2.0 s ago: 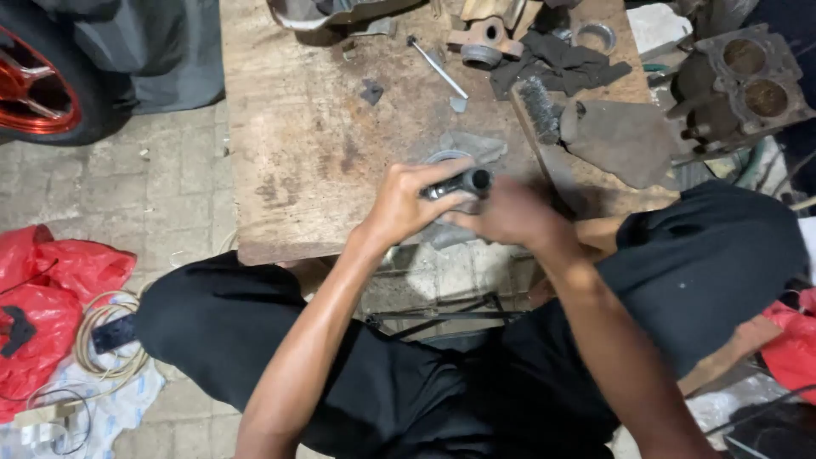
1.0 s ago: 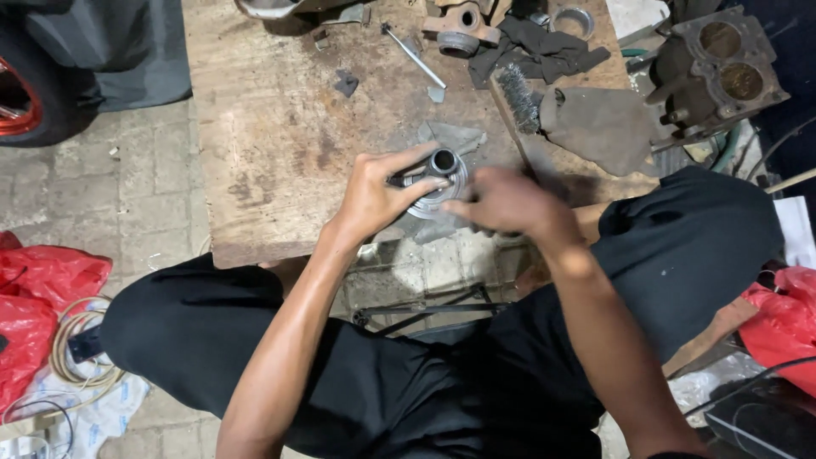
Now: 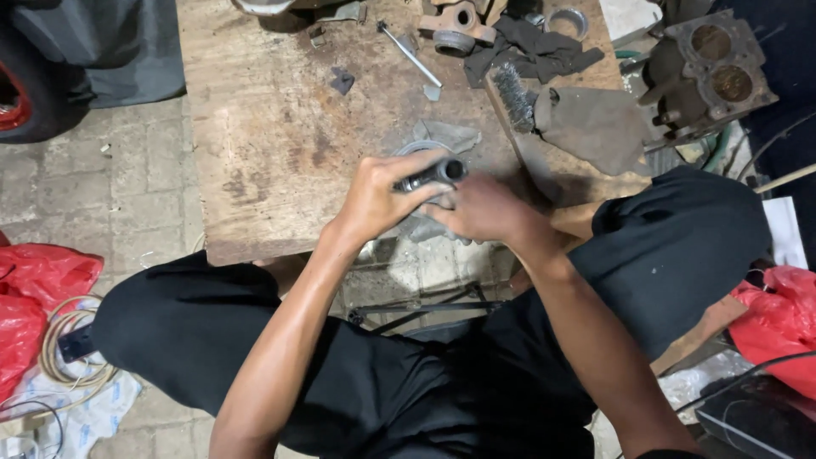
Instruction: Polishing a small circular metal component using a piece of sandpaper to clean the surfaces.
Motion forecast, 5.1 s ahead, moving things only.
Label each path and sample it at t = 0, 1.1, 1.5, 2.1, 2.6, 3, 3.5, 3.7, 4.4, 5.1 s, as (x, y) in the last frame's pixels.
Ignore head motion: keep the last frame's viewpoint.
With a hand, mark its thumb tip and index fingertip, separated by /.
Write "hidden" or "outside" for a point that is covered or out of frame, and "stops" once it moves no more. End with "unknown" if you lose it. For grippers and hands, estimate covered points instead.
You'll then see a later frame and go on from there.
small dark piece of sandpaper: hidden hidden hidden (501, 186) (487, 184) (500, 175) (494, 177) (479, 192) (468, 192) hidden
left hand: (443, 189)/(448, 155) (442, 191)/(446, 154) (438, 188)/(441, 154) (429, 203)/(429, 168) (431, 194)/(432, 165) (435, 177)/(434, 147) (437, 192)/(439, 164) (432, 198)/(436, 170) (423, 197)/(442, 167) (429, 199)/(452, 171)
right hand: (427, 208)/(444, 212) (439, 207)/(465, 216) (429, 215)/(449, 220) (472, 174)/(499, 208) (461, 170)/(474, 195) (472, 150)/(496, 191) (466, 169)/(472, 183) (457, 193)/(465, 202) (454, 207)/(469, 202) (439, 213)/(469, 212)

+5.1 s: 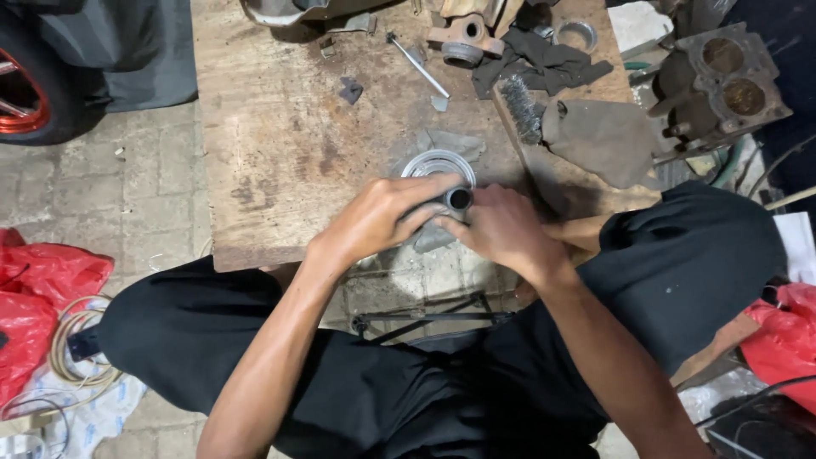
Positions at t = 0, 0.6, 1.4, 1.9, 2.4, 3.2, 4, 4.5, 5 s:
left hand: (434, 207)/(458, 180) (432, 201)/(451, 168) (436, 199)/(449, 168) (439, 201)/(452, 170) (437, 199)/(451, 167) (436, 199)/(448, 168) (435, 196)/(445, 164) stops
right hand: (443, 221)/(473, 221) (451, 214)/(472, 233) (445, 224)/(467, 232) (429, 226)/(460, 235) (430, 219)/(454, 237) (428, 220)/(454, 238) (421, 220)/(456, 240) (429, 218)/(461, 242) (450, 214)/(484, 248)

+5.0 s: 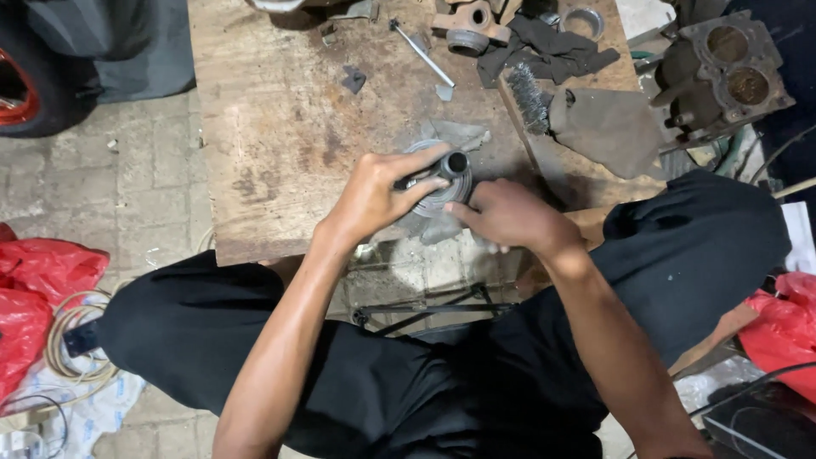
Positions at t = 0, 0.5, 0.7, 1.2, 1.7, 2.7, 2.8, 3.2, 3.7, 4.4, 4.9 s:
round silver metal component with hollow shaft: (439, 176) (435, 174) (432, 178) (431, 178) (431, 180) (419, 180) (418, 181) (419, 180) (416, 180) stops
small dark piece of sandpaper: hidden (486, 193) (488, 191) (481, 184) (491, 172) (461, 200) (462, 196) (461, 200) (463, 199) (466, 198) (459, 201)
left hand: (438, 186)/(448, 151) (434, 196)/(447, 166) (428, 200)/(439, 171) (423, 203)/(435, 174) (422, 204)/(435, 171) (418, 201)/(431, 168) (421, 206)/(434, 169) (428, 206)/(447, 174) (412, 208)/(432, 173) (409, 203)/(426, 169) (409, 199)/(423, 169)
right hand: (452, 204)/(487, 238) (477, 193)/(481, 213) (480, 180)/(516, 221) (462, 172)/(491, 214) (471, 152)/(493, 185) (435, 207)/(452, 207) (435, 206)/(454, 204) (433, 207)/(446, 205) (422, 220)/(443, 227) (441, 209)/(466, 211) (428, 213)/(461, 217)

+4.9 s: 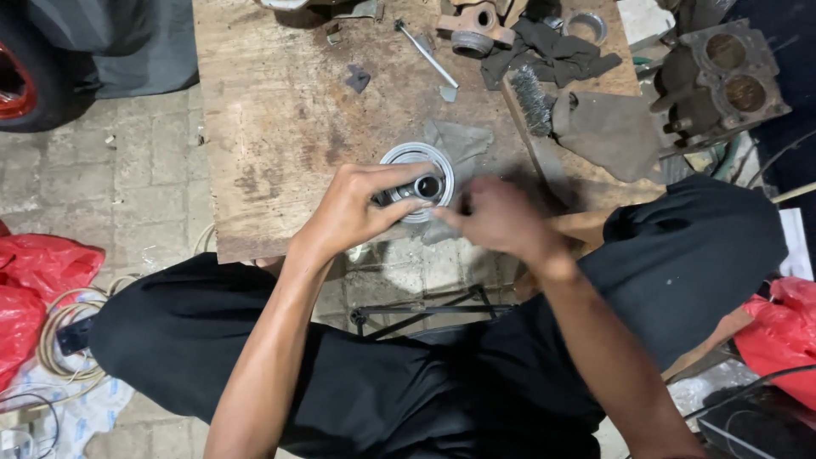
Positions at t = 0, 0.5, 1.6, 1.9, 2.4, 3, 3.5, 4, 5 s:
round silver metal component with hollow shaft: (418, 182) (419, 184) (418, 186) (416, 184) (411, 189) (407, 191) stops
small dark piece of sandpaper: (464, 205) hidden (459, 212) (457, 212) (452, 212) (447, 211) (453, 214) (447, 211) hidden
left hand: (416, 203)/(431, 173) (420, 204)/(432, 170) (420, 202)/(425, 166) (421, 203)/(428, 170) (413, 203)/(413, 168) (397, 175)/(426, 196) (423, 187)/(424, 199) (418, 183)/(426, 190) (418, 189)/(426, 191)
right hand: (434, 216)/(465, 221) (421, 222)/(445, 228) (443, 199)/(478, 228) (421, 225)/(447, 231) (428, 223)/(449, 229) (431, 215)/(454, 236) (436, 221)/(462, 230) (428, 219)/(449, 220) (411, 226)/(434, 228)

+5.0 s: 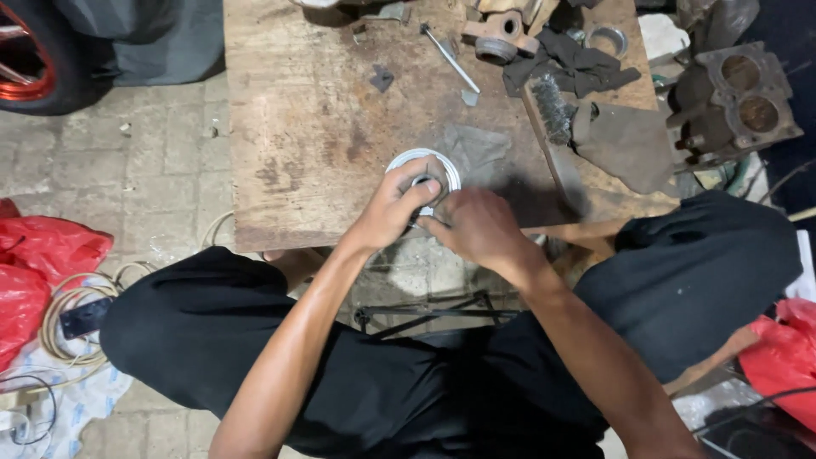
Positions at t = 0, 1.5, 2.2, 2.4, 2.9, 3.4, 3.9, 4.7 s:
small dark piece of sandpaper: hidden hidden hidden hidden (464, 217) (479, 207) hidden hidden
left hand: (440, 185)/(447, 188) (435, 182)/(439, 190) (434, 182)/(438, 193) (435, 182)/(439, 192) (434, 185)/(437, 197) (434, 192)/(438, 203) (436, 193)/(444, 196) (443, 199)/(451, 200)
right hand: (428, 223)/(450, 226) (445, 215)/(471, 216) (443, 216)/(467, 213) (422, 229)/(440, 230) (447, 225)/(462, 227) (470, 223)/(491, 216) (441, 233)/(469, 221) (449, 228)/(464, 215)

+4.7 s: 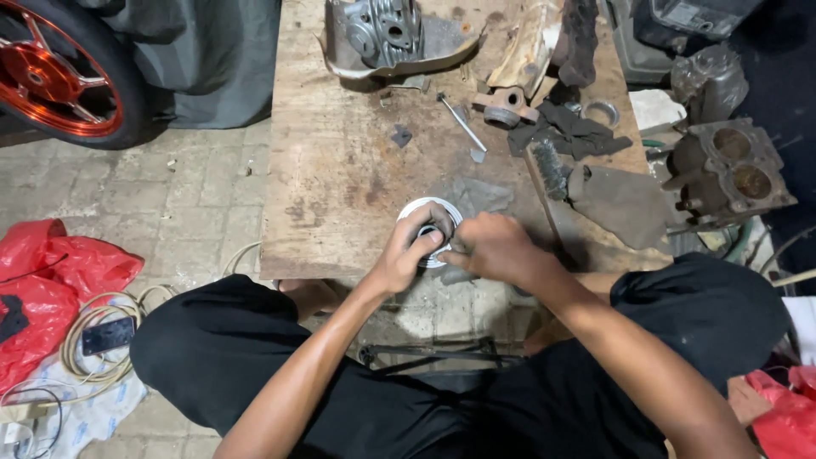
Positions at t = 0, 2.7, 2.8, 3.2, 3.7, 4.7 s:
round silver metal component with hollow shaft: (430, 232) (416, 223) stops
small dark piece of sandpaper: hidden (448, 252) (449, 251) (463, 239) hidden hidden
right hand: (448, 260)/(463, 250) (420, 257)/(437, 258) (418, 257)/(435, 257) (446, 239)/(460, 243) (434, 257)/(467, 259) (433, 258)/(458, 258)

